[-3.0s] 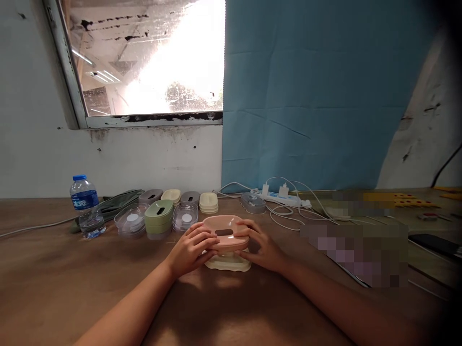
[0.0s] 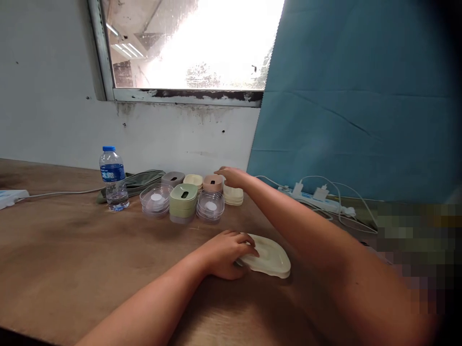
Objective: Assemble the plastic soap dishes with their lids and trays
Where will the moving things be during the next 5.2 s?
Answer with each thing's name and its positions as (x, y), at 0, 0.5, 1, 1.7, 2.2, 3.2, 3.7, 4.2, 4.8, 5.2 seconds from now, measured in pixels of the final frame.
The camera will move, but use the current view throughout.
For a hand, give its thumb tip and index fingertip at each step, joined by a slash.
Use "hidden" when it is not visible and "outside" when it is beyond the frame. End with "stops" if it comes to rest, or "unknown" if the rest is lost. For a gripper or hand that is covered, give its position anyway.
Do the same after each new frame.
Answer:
cream soap dish base: (263, 256) (268, 251) (241, 180) (237, 188) stops
grey slotted soap tray: (284, 201) (284, 201) (284, 201) (284, 201) (284, 201) (271, 220) (273, 246) (273, 246) (271, 244) (271, 253)
clear lid with round sticker: (284, 196) (284, 196) (284, 196) (284, 196) (284, 196) (269, 215) (271, 203) (240, 203) (212, 202) (212, 202)
left hand: (250, 272)/(260, 258) (236, 237)/(246, 233) (211, 220)/(223, 211) (214, 221)/(223, 208) (213, 220)/(221, 209) (233, 233)/(244, 220) (236, 231)/(249, 220) (222, 216)/(240, 212) (211, 212)/(216, 210) (255, 268)/(260, 251)
right hand: (224, 183)/(214, 175) (304, 270)/(288, 266) (244, 189)/(242, 187) (214, 187)/(213, 183) (215, 188)/(214, 184) (276, 228)/(272, 211) (283, 197)/(278, 199) (272, 185)/(268, 189) (279, 266)/(267, 232) (280, 275)/(268, 233)

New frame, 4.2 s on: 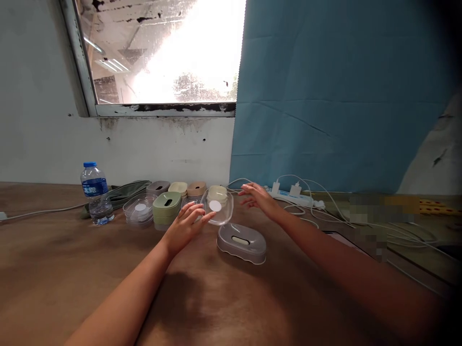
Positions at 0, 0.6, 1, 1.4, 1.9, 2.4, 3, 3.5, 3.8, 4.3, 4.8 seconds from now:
grey slotted soap tray: (242, 243) (241, 240) (239, 249) (237, 240) (224, 222) (230, 221) (220, 217) stops
clear lid with round sticker: (217, 207) (194, 207) stops
cream soap dish base: (241, 241) (241, 240) (238, 248) (232, 265) (230, 256) (263, 223) (258, 220) (230, 183) (215, 190) stops
left hand: (199, 220)/(214, 214) (191, 217)/(196, 215) (227, 264)/(232, 248) (223, 241)/(224, 239) (215, 229)/(213, 232) (244, 240)/(239, 235) (225, 233)/(229, 228) (218, 247)/(225, 240) (208, 235)/(211, 233) (214, 256)/(207, 257) (214, 259)/(206, 264)
right hand: (241, 188)/(239, 192) (250, 260)/(240, 231) (251, 269)/(240, 231) (253, 270)/(242, 228) (256, 260)/(249, 250) (267, 237)/(259, 227) (268, 234)/(256, 228) (232, 193)/(228, 191) (216, 196)/(215, 192) (233, 216)/(232, 215) (246, 251)/(254, 259)

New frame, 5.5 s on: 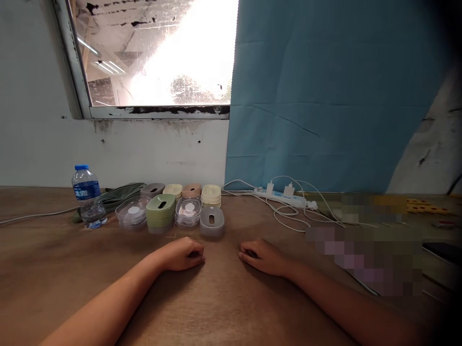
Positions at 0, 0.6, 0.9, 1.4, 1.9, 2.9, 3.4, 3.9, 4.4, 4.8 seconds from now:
grey slotted soap tray: (212, 221) (212, 221) (212, 221) (212, 221) (212, 221) (232, 232) (228, 247) (226, 252) stops
cream soap dish base: (211, 191) (211, 191) (210, 192) (221, 182) (226, 256) (229, 264) (229, 264) (227, 271) (228, 252) (227, 252)
left hand: (204, 260)/(196, 264) (204, 260)/(197, 264) (205, 259)/(196, 263) (205, 252)/(198, 255) (208, 275)/(219, 260) (210, 273)/(211, 223) (210, 265)/(211, 227) (208, 258)/(213, 233) (185, 220)/(190, 218) (186, 219)/(189, 219)
right hand: (241, 255)/(251, 262) (233, 222)/(236, 227) (209, 195)/(209, 192) (226, 188)/(225, 189) (255, 262)/(243, 262) (251, 253)/(236, 237) (254, 261)/(232, 251) (246, 274)/(230, 236) stops

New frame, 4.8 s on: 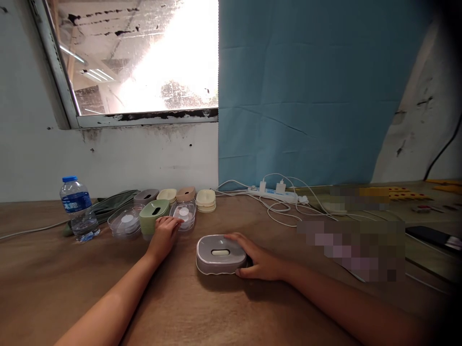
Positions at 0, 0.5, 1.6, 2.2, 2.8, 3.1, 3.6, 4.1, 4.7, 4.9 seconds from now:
grey slotted soap tray: (221, 254) (221, 254) (220, 256) (220, 256) (220, 256) (220, 256) (220, 256) (243, 226) (246, 199) (253, 202)
clear lid with round sticker: (183, 213) (184, 214) (217, 230) (218, 235) (219, 241) (219, 245) (220, 247) (243, 220) (246, 195) (252, 196)
left hand: (180, 224)/(184, 224) (180, 224)/(186, 223) (198, 233)/(198, 234) (196, 234)/(196, 235) (199, 241)/(202, 237) (200, 238)/(202, 235) (200, 242)/(202, 237) (197, 240)/(196, 244) (194, 240)/(194, 243) (190, 236)/(191, 238)
right hand: (241, 275)/(224, 238) (240, 274)/(224, 237) (240, 248)/(239, 216) (238, 255)/(231, 227) (243, 253)/(233, 225) (239, 251)/(231, 233) (240, 274)/(223, 240) (246, 238)/(249, 218) (242, 206)/(242, 193) (216, 202)/(214, 194)

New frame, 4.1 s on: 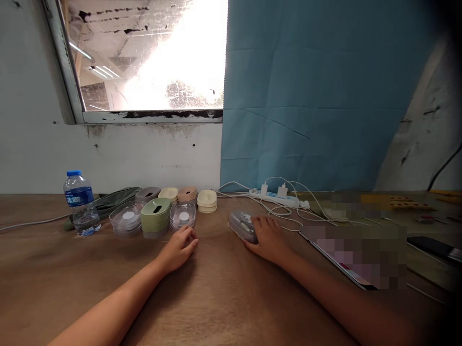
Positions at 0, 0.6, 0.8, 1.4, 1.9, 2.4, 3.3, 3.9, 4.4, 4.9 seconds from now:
cream soap dish base: (206, 197) (206, 197) (206, 197) (212, 185) (219, 243) (223, 260) (228, 279) stops
grey slotted soap tray: (244, 228) (247, 201) (254, 204) stops
clear lid with round sticker: (244, 222) (247, 197) (254, 198) stops
green slotted soap tray: (156, 209) (156, 209) (156, 209) (154, 208) (155, 208) (165, 199) (227, 259) stops
clear lid with round sticker: (183, 215) (183, 215) (183, 215) (183, 215) (183, 215) (183, 215) (183, 215) (183, 215) (183, 214) (213, 217)
left hand: (197, 240)/(197, 243) (195, 240)/(195, 243) (191, 235)/(191, 238) (171, 221)/(172, 212) (166, 220)/(167, 209) (171, 216)/(174, 205) (211, 274)/(219, 266) (207, 261)/(216, 253) (178, 223)/(184, 222) (191, 224)/(193, 221)
right hand: (246, 240)/(250, 220) (243, 208)/(243, 194) (217, 203)/(216, 194) (211, 193)/(212, 190) (242, 262)/(235, 258) (253, 260)/(242, 262) (253, 293)/(227, 256) (249, 296)/(225, 256) (247, 267)/(236, 246) (245, 255)/(238, 232)

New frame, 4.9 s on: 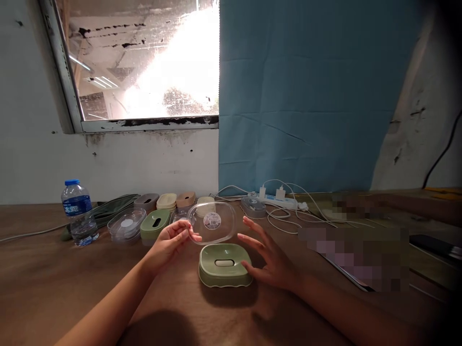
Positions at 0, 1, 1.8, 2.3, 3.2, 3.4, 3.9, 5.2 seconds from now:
green slotted soap tray: (225, 264) (224, 265) (226, 266) (226, 262) (247, 199) (252, 200) stops
clear lid with round sticker: (212, 222) (224, 253) (226, 255) (226, 251) (248, 202) (251, 195) stops
cream soap dish base: (206, 203) (206, 203) (206, 203) (206, 203) (206, 203) (203, 205) (211, 189) (217, 267)
green slotted soap tray: (155, 223) (155, 223) (155, 223) (155, 223) (155, 223) (155, 223) (155, 220) (207, 230)
left hand: (189, 230)/(191, 227) (201, 259)/(208, 242) (202, 260)/(210, 241) (198, 250)/(204, 238) (171, 229)/(174, 228) (171, 229)/(175, 228) (160, 224)/(163, 223) (195, 248)/(202, 238)
right hand: (245, 260)/(237, 237) (245, 288)/(229, 246) (249, 291)/(230, 250) (245, 285)/(229, 245) (234, 206)/(239, 187) (208, 211)/(207, 204) (208, 193)/(208, 191) (252, 255)/(243, 228)

